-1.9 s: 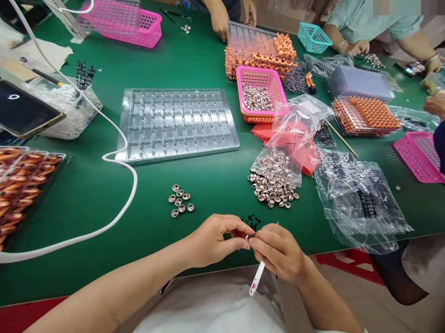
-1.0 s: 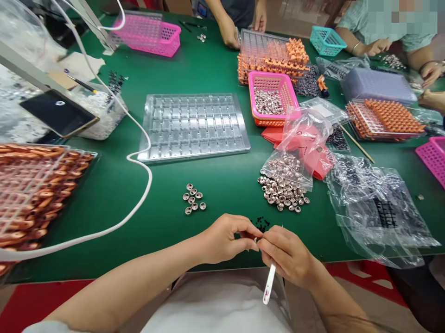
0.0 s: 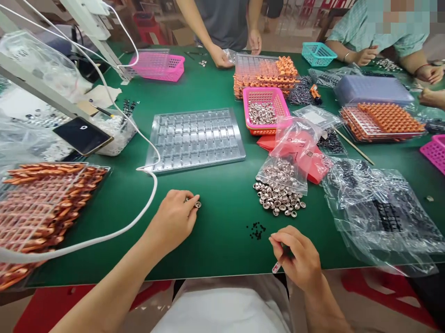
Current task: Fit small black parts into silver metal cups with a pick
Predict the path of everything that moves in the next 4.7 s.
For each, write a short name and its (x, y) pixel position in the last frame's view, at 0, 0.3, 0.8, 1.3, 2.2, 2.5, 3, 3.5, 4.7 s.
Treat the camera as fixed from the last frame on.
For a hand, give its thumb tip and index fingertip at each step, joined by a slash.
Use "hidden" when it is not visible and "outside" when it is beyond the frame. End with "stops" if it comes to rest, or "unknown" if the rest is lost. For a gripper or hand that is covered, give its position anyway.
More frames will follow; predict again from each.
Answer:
metal tweezers: (282, 260) (297, 259) (293, 258) (311, 244) (291, 236) (289, 234) (288, 234) (313, 241) (280, 231)
silver metal cup: hidden hidden (267, 205) (248, 220) (244, 217) (244, 220) (246, 233) (243, 221) (242, 223)
left hand: (195, 205)/(200, 198) (241, 212)/(245, 203) (268, 209)/(266, 208) (247, 223)/(250, 219) (244, 220)/(247, 217) (244, 223)/(248, 220) (245, 237)/(251, 236) (241, 224)/(246, 221) (241, 227)/(245, 226)
right hand: (276, 241)/(272, 240) (284, 241)/(286, 248) (282, 238)/(285, 247) (324, 241)/(289, 229) (278, 236)/(278, 231) (276, 232)/(275, 229) (274, 233)/(274, 229) (303, 234)/(288, 227) (260, 235)/(262, 225)

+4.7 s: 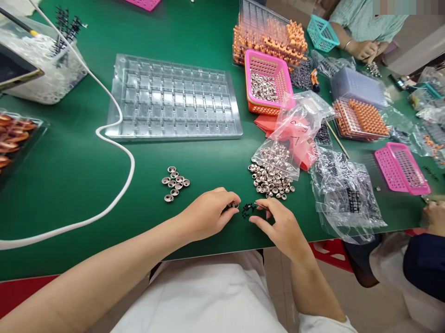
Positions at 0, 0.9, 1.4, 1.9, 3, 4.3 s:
metal tweezers: (273, 213) (268, 213) (265, 215) (265, 210) (274, 213) (287, 213)
silver metal cup: (235, 204) (231, 215) (240, 239) (241, 226) (241, 234) (244, 190)
left hand: (234, 208)/(238, 208) (228, 217)/(232, 219) (239, 240)/(238, 242) (240, 230)/(239, 233) (240, 235)/(239, 236) (246, 193)/(247, 190)
right hand: (253, 216)/(255, 207) (260, 210)/(250, 207) (256, 210)/(252, 212) (249, 215)/(251, 202) (268, 210)/(259, 206) (274, 214)/(272, 207)

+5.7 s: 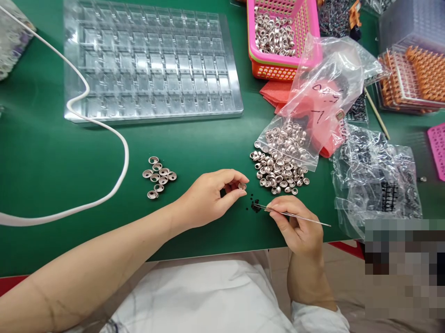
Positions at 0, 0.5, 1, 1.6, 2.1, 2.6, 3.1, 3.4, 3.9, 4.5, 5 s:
metal tweezers: (292, 216) (292, 216) (311, 224) (299, 233) (300, 230) (300, 226) (302, 223) (304, 224) (309, 222) (300, 225) (291, 234)
silver metal cup: (243, 186) (243, 186) (246, 193) (250, 202) (248, 202) (248, 201) (252, 202) (250, 201) (244, 189) (249, 196) (249, 197)
small black part: (255, 205) (255, 206) (263, 202) (252, 203) (249, 204) (249, 202) (253, 202) (250, 200) (244, 189) (250, 196) (250, 198)
left hand: (243, 190)/(247, 186) (243, 192)/(247, 186) (246, 197)/(251, 191) (253, 208)/(255, 201) (252, 208)/(252, 203) (254, 209)/(258, 199) (256, 208)/(262, 199) (255, 210)/(252, 199) (251, 193)/(247, 186) (250, 202)/(249, 196) (252, 205)/(248, 198)
right hand: (273, 215)/(274, 210) (272, 216)/(273, 211) (285, 216)/(292, 215) (274, 221)/(279, 220) (274, 220)/(279, 219) (276, 217)/(281, 216) (277, 216)/(283, 213) (281, 215)/(287, 215) (285, 212)/(293, 213) (275, 215)/(284, 214) (268, 220)/(271, 217)

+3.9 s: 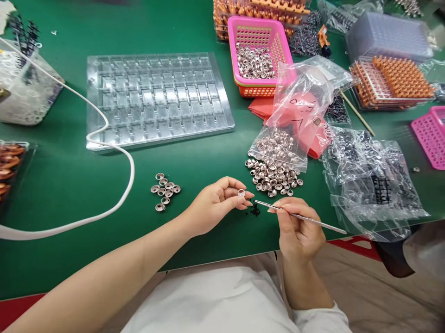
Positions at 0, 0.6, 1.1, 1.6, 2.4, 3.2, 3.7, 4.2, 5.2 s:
metal tweezers: (300, 217) (293, 221) (286, 231) (284, 230) (281, 236) (300, 240) (272, 238) (264, 233) (267, 238)
silver metal cup: (241, 194) (247, 200) (247, 202) (247, 201) (247, 202) (248, 202) (249, 206) (250, 209) (253, 212)
small black part: (241, 194) (247, 200) (247, 201) (246, 201) (247, 202) (248, 202) (249, 206) hidden hidden
left hand: (247, 197)/(244, 191) (248, 205)/(246, 200) (250, 208)/(246, 202) (250, 207)/(246, 202) (251, 206)/(247, 201) (252, 210)/(246, 202) (252, 214)/(249, 208) (249, 214)/(252, 210) (251, 215)/(254, 213)
right hand: (280, 211)/(285, 210) (272, 215)/(277, 212) (265, 220)/(266, 216) (264, 221)/(265, 216) (262, 224)/(261, 221) (285, 233)/(281, 225) (263, 218)/(253, 213) (259, 218)/(250, 213) (265, 226)/(251, 217)

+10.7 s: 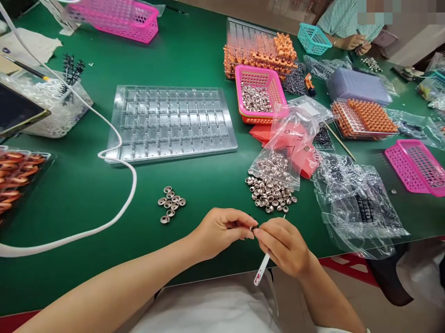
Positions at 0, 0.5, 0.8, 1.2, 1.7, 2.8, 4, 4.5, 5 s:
metal tweezers: (268, 254) (267, 254) (265, 253) (273, 258) (269, 258) (299, 238) (294, 232) (302, 236) (302, 233)
silver metal cup: (254, 228) (254, 230) (252, 231) (252, 230) (252, 231) hidden (202, 204) stops
left hand: (254, 235)/(256, 229) (253, 235)/(258, 230) (250, 237)/(257, 231) (250, 233)/(255, 231) (251, 235)/(256, 233) (228, 213)/(234, 211) (239, 216)/(251, 213) (251, 207)/(253, 204) (255, 209)/(256, 210)
right hand: (261, 239)/(253, 232) (262, 240)/(251, 237) (259, 241)/(251, 242) (263, 241)/(254, 234) (262, 244)/(251, 238) (283, 228)/(278, 221) (282, 228)/(276, 223) (287, 231)/(286, 225) (287, 231)/(286, 224)

